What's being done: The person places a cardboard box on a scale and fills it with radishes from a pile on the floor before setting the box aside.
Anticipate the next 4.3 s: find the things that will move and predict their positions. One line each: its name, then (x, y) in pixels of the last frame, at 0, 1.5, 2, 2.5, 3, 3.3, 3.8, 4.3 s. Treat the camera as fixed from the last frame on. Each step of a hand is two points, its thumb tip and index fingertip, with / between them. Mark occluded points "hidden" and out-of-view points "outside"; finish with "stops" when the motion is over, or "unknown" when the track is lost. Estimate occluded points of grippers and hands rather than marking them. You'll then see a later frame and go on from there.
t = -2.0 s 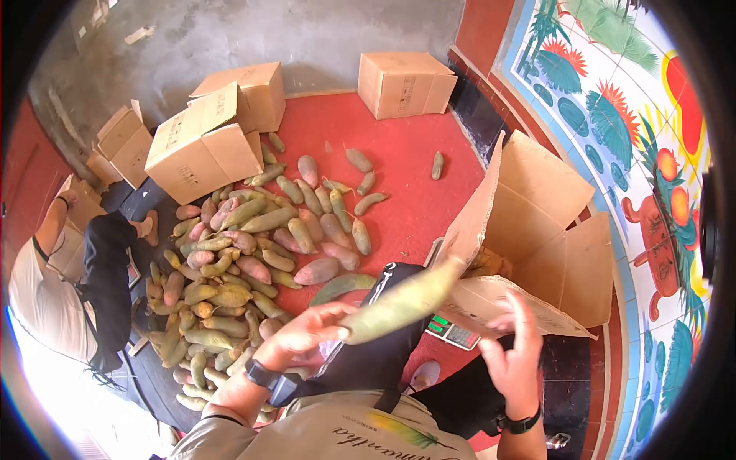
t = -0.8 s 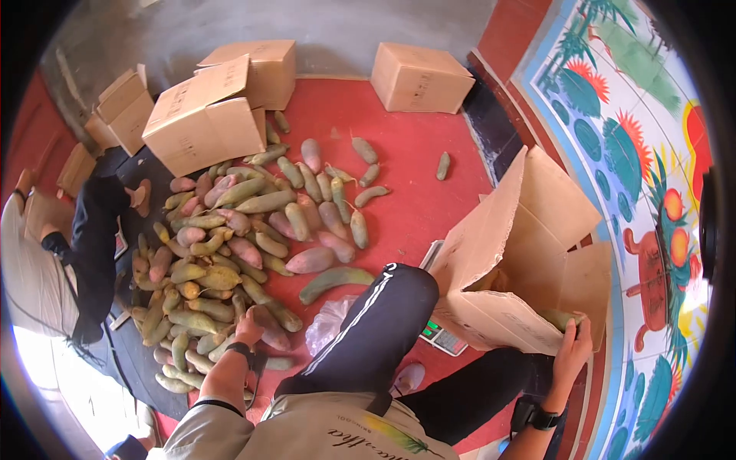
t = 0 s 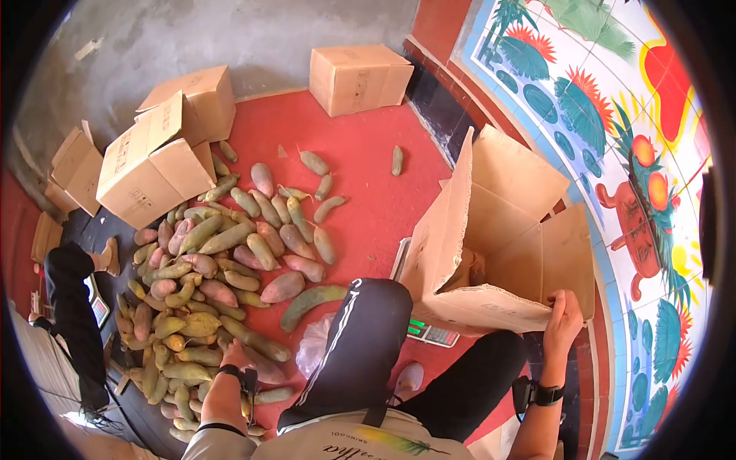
large purplish-pink radish: (263, 366) (425, 380) (553, 339) (537, 307) hidden hidden hidden hidden
long green radish: hidden hidden hidden hidden hidden hidden (234, 366) (280, 314)
left hand: (256, 367)/(238, 344) (376, 403)/(377, 348) (356, 352)/(351, 308) (257, 371)/(248, 359) (259, 387)/(246, 373) (242, 389)/(236, 374) (236, 370)/(228, 361) (251, 320)/(245, 315)
right hand: (563, 293)/(555, 300) (460, 394)/(485, 339) (578, 360)/(594, 322) (555, 305)/(567, 288) (561, 286)/(555, 288) (564, 282)/(555, 286) (563, 287)/(554, 290) (560, 303)/(559, 294)

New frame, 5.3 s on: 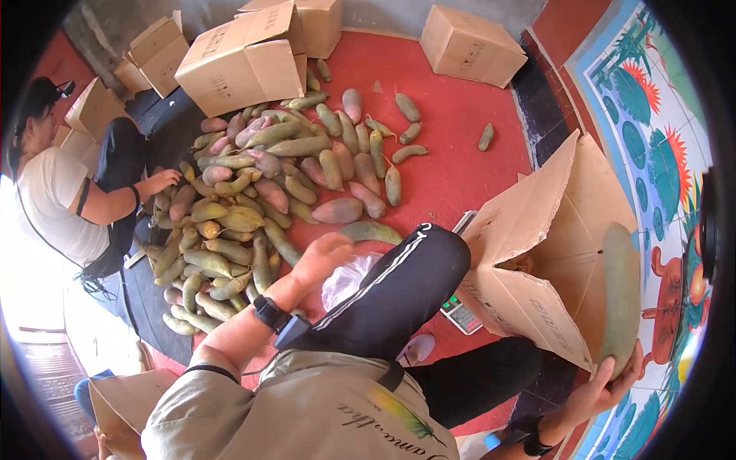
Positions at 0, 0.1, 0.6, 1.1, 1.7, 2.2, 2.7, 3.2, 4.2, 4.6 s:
left hand: (350, 252)/(351, 248) (327, 256)/(327, 253) (310, 283)/(304, 275) (317, 280)/(314, 268) (318, 281)/(314, 275) (319, 285)/(316, 274) (309, 280)/(304, 271) (281, 280)/(275, 269) (265, 237)/(267, 223) (269, 246)/(267, 243)
right hand: (613, 361)/(635, 344) (617, 346)/(635, 335) (597, 317)/(596, 315) (599, 319)/(595, 314) (598, 319)/(592, 314) (599, 319)/(592, 313) stops

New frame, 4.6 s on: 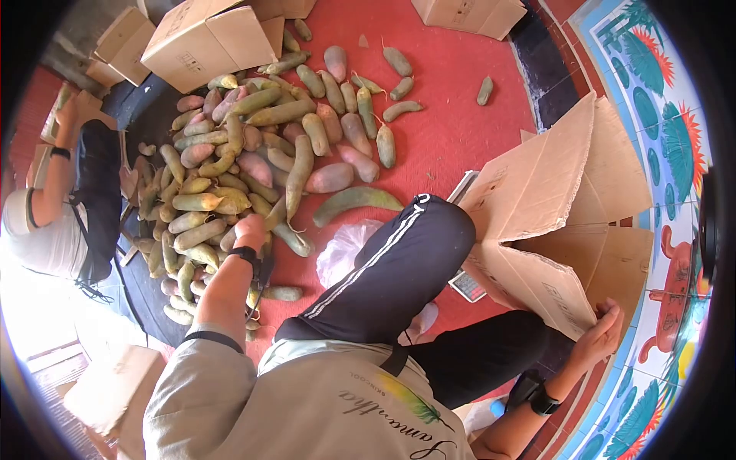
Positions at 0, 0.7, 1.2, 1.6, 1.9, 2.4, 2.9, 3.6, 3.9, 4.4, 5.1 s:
stout yellow-green radish: (273, 215) (320, 201) (448, 316) (564, 326) (622, 304) hidden hidden hidden hidden hidden hidden
long curved olive-green radish: (299, 172) (299, 172) (299, 172) (299, 172) (299, 172) (299, 172) (303, 169) (284, 215) (286, 262) (429, 386) (460, 369)
left hand: (257, 225)/(255, 221) (293, 212)/(292, 232) (386, 301)/(375, 327) (370, 266)/(379, 278) (298, 220)/(301, 223) (291, 229)/(284, 216) (296, 218)/(296, 222) (281, 195)/(283, 214) (290, 217)/(282, 247) (322, 388)/(303, 395) (329, 335)/(357, 338)
right hand: (617, 308)/(607, 302) (609, 320)/(607, 312) (467, 345)/(506, 325) (547, 348)/(593, 336) (621, 330)/(635, 322) (617, 316)/(611, 312) (620, 318)/(609, 312) (617, 318)/(609, 313) (597, 335)/(604, 323) (476, 339)/(528, 317) (522, 357)/(559, 347)

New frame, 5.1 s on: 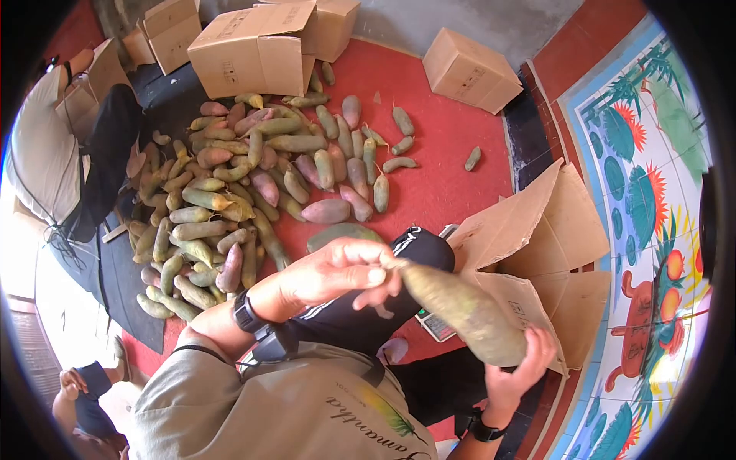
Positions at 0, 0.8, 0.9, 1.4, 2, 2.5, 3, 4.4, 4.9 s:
plump pink radish: (230, 268) (230, 268) (230, 268) (242, 257) (260, 241) (372, 248) (440, 304) hidden hidden
short brownish-green radish: (233, 239) (233, 239) (233, 239) (233, 239) (233, 239) (233, 239) (233, 239) (251, 234) (287, 214)
left hand: (384, 270)/(393, 287) (283, 267)/(280, 263) (260, 263)/(254, 248) (237, 268)/(229, 255) (272, 253)/(251, 226) (363, 236)/(368, 215) (433, 284)/(448, 268) (258, 249)/(250, 236) (298, 218)/(290, 211)
right hand: (499, 346)/(531, 329) (576, 330)/(577, 332) (577, 333)/(573, 335) (580, 335)/(571, 336) (576, 335)/(575, 332) (480, 332)/(504, 313) (431, 334)/(475, 313) (575, 321)/(565, 324) (574, 322)/(565, 324)

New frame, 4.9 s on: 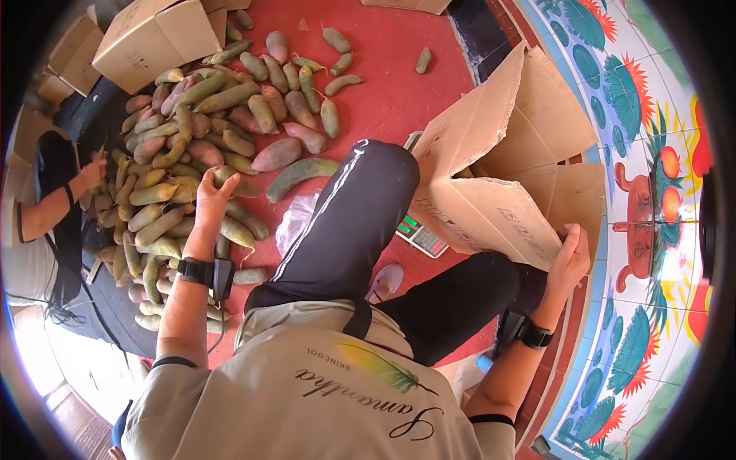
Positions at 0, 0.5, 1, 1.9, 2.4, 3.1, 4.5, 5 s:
short brownish-green radish: (223, 177) (269, 193) (360, 234) hidden hidden hidden hidden hidden
yellow-green radish with long root: (235, 231) (235, 231) (235, 231) (235, 231) (235, 231) (235, 231) (232, 166) (431, 215)
left hand: (237, 177)/(228, 172) (246, 175)/(255, 168) (352, 209)/(369, 197) (252, 256)/(256, 252) (259, 247)/(259, 249) (264, 238)/(266, 242) (208, 177)/(208, 198) (320, 270)/(326, 297)
right hand: (577, 228)/(567, 229) (560, 238)/(565, 223) (427, 261)/(435, 234) (580, 231)/(575, 225) (582, 232)/(573, 226) (581, 231)/(571, 226) (573, 240)/(579, 231) (465, 274)/(523, 237)

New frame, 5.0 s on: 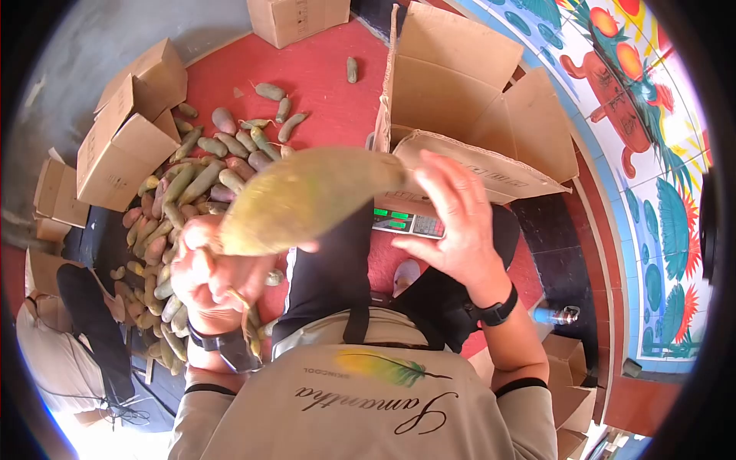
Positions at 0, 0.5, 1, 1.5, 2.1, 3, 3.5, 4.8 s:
yellow-green radish with long root: (311, 198) (426, 171) (502, 129) hidden hidden hidden hidden hidden
tapered green radish with yellow tip: hidden hidden hidden hidden hidden hidden (212, 299) (393, 208)
left hand: (191, 253)/(214, 274) (252, 226)/(298, 196) (229, 242)/(236, 242) (240, 304)/(237, 306) (241, 315)/(231, 311) (236, 315)/(231, 313) (231, 305)/(235, 305) (262, 224)/(284, 202)
right hand: (407, 235)/(425, 173) (487, 199)/(514, 164) (538, 151)/(554, 146) (541, 142)/(536, 145) (546, 143)/(537, 147) (548, 145)/(537, 149) (542, 145)/(533, 150) (415, 240)/(421, 196)

